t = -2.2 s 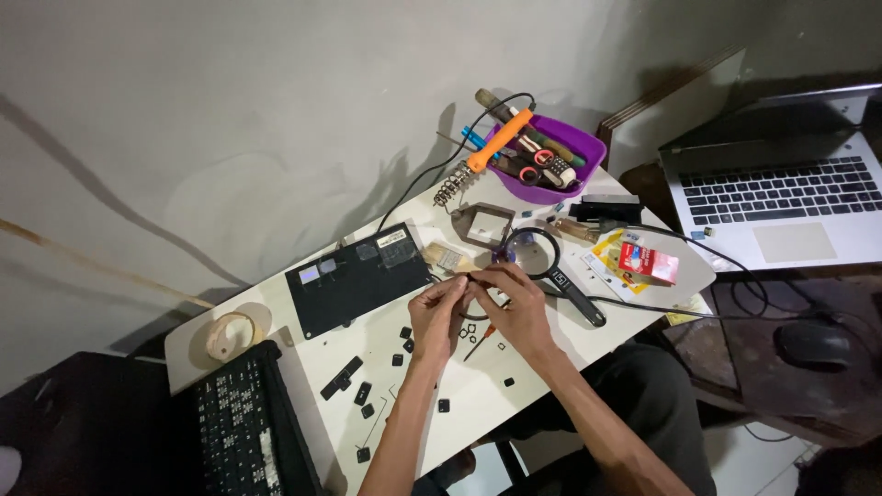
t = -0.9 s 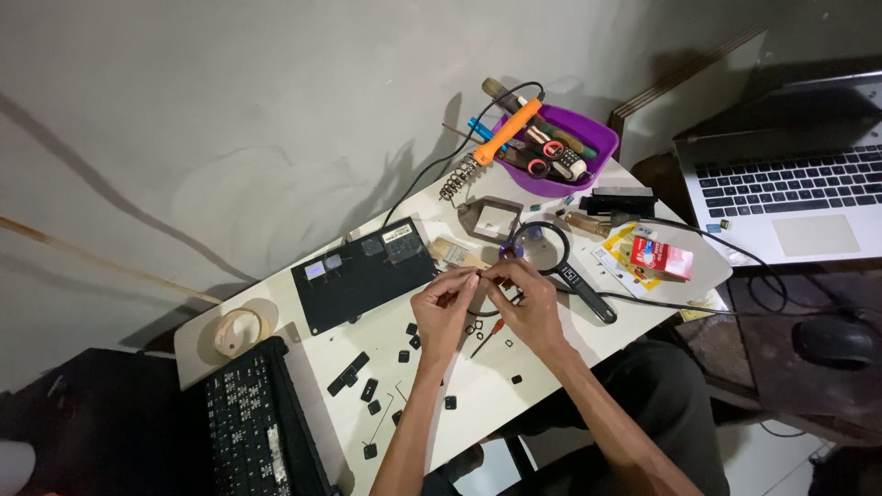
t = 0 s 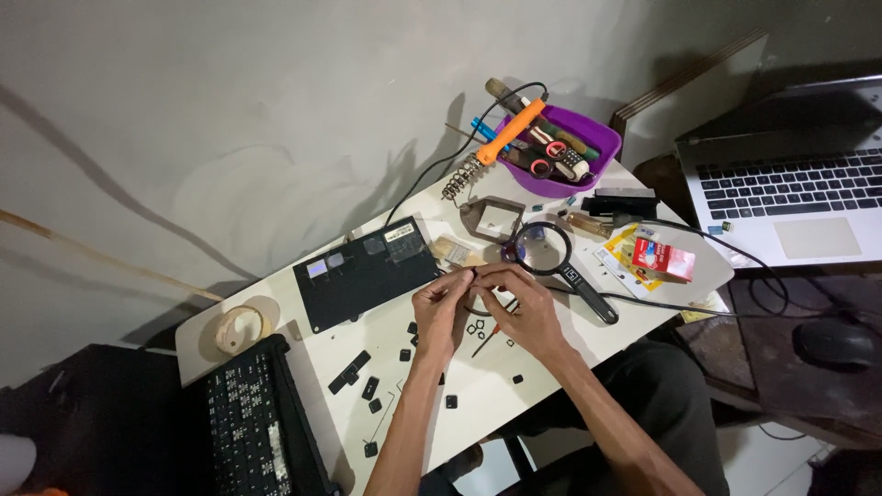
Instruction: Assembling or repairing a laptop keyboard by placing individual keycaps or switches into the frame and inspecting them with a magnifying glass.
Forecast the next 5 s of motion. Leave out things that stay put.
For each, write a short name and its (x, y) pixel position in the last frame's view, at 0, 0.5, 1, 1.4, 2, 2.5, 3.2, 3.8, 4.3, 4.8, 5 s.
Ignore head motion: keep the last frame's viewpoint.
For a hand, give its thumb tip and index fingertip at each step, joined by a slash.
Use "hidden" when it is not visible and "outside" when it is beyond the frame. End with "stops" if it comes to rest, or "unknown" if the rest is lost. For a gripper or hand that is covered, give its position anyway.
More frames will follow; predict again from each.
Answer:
right hand: (477, 285)/(477, 284) (475, 288)/(472, 286) (477, 290)/(476, 286) (481, 286)/(482, 281) (494, 279)/(491, 268) (487, 285)/(484, 273) (485, 281)/(482, 275) (482, 283)/(485, 277) (481, 280)/(484, 279) (483, 281)/(487, 282) (486, 285)/(489, 284)

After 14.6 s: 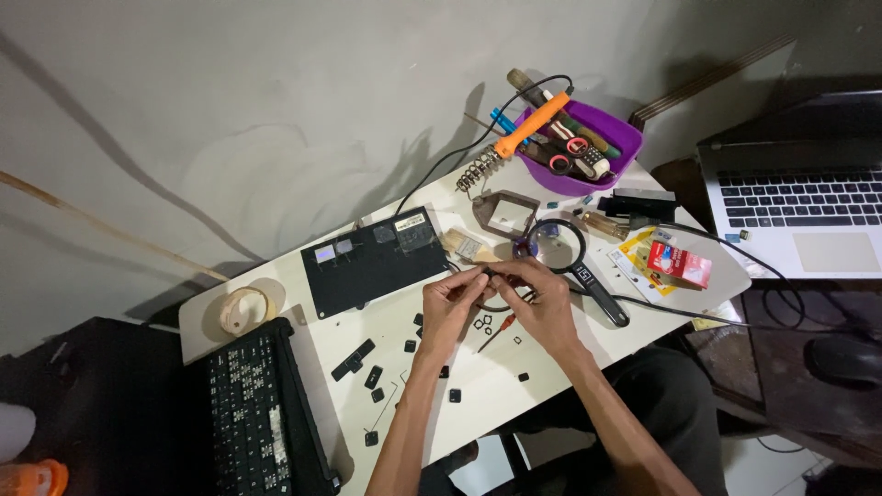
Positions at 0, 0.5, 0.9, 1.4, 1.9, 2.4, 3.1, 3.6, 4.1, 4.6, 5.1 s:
right hand: (497, 278)/(493, 264) (496, 280)/(491, 267) (491, 283)/(488, 271) (492, 282)/(492, 271) (491, 287)/(492, 273) (496, 284)/(488, 271) (492, 286)/(487, 272) (491, 287)/(488, 277) (490, 293)/(493, 285) (491, 290)/(496, 281) (499, 284)/(497, 271)

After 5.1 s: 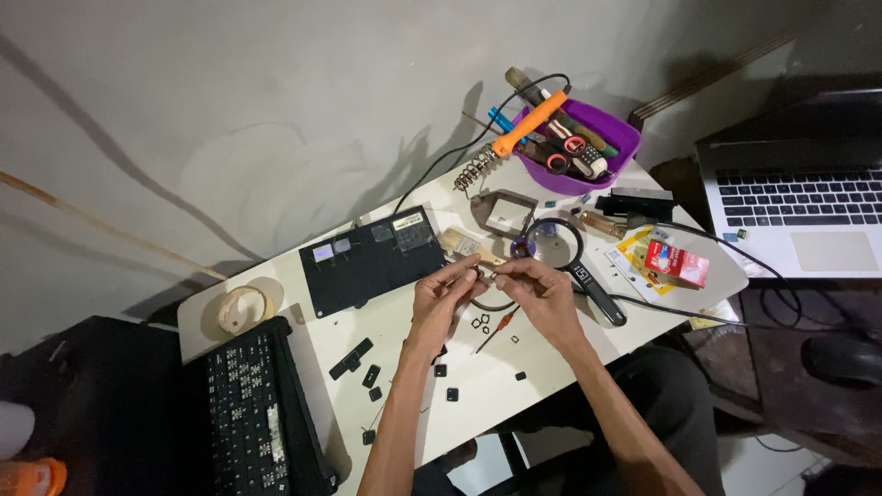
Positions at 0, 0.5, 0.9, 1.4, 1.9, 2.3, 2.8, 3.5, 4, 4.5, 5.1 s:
small black keycap: (475, 269) (472, 266) (471, 270) (450, 273) (444, 357) (516, 448) outside outside outside outside outside
tiny keycap hinge clip: (492, 277) (493, 274) (495, 275) (500, 279) (495, 345) (558, 464) outside outside outside outside hidden
left hand: (474, 277)/(478, 260) (475, 273)/(475, 256) (475, 273)/(476, 255) (445, 272)/(458, 266) (440, 360)/(451, 341) (515, 458)/(525, 425) outside outside outside outside outside/(551, 484)
right hand: (498, 282)/(497, 269) (502, 281)/(500, 270) (502, 281)/(498, 270) (507, 280)/(502, 275) (503, 349)/(502, 336) (572, 477)/(561, 457) outside outside outside outside outside

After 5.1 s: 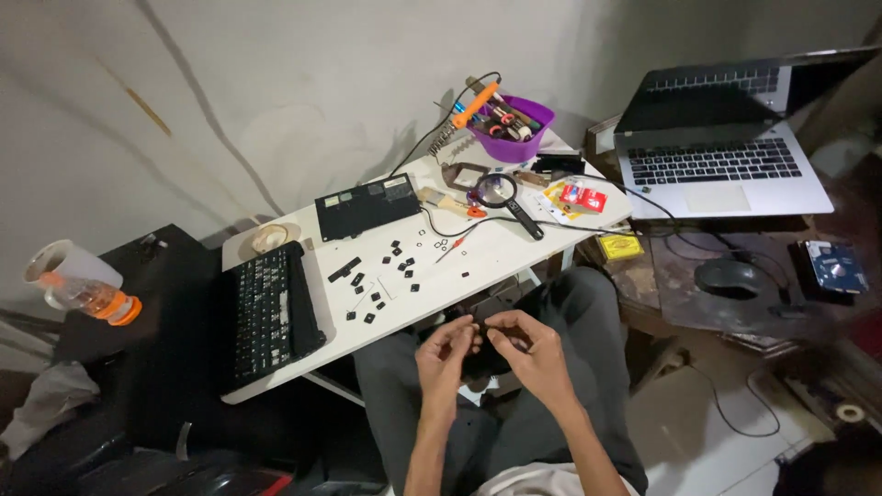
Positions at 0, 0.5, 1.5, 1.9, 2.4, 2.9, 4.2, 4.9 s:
black-handled magnifying glass: (506, 200) (506, 200) (505, 198) (493, 225) (515, 382) (550, 410) (542, 402) (547, 397)
small black keycap: (474, 324) (468, 303) (459, 296) (458, 298) (474, 309) (494, 323) (481, 324) (482, 322)
left hand: (468, 329)/(472, 317) (468, 308)/(469, 300) (456, 301)/(461, 298) (456, 300)/(460, 300) (479, 332)/(483, 325) (490, 332)/(494, 322) (478, 332)/(483, 323) (479, 332)/(483, 322)
right hand: (491, 332)/(484, 325) (482, 298)/(482, 287) (518, 223)/(530, 210) (513, 250)/(522, 236) (551, 387)/(564, 363) (593, 416)/(612, 386) (606, 402)/(600, 377) (597, 413)/(606, 373)

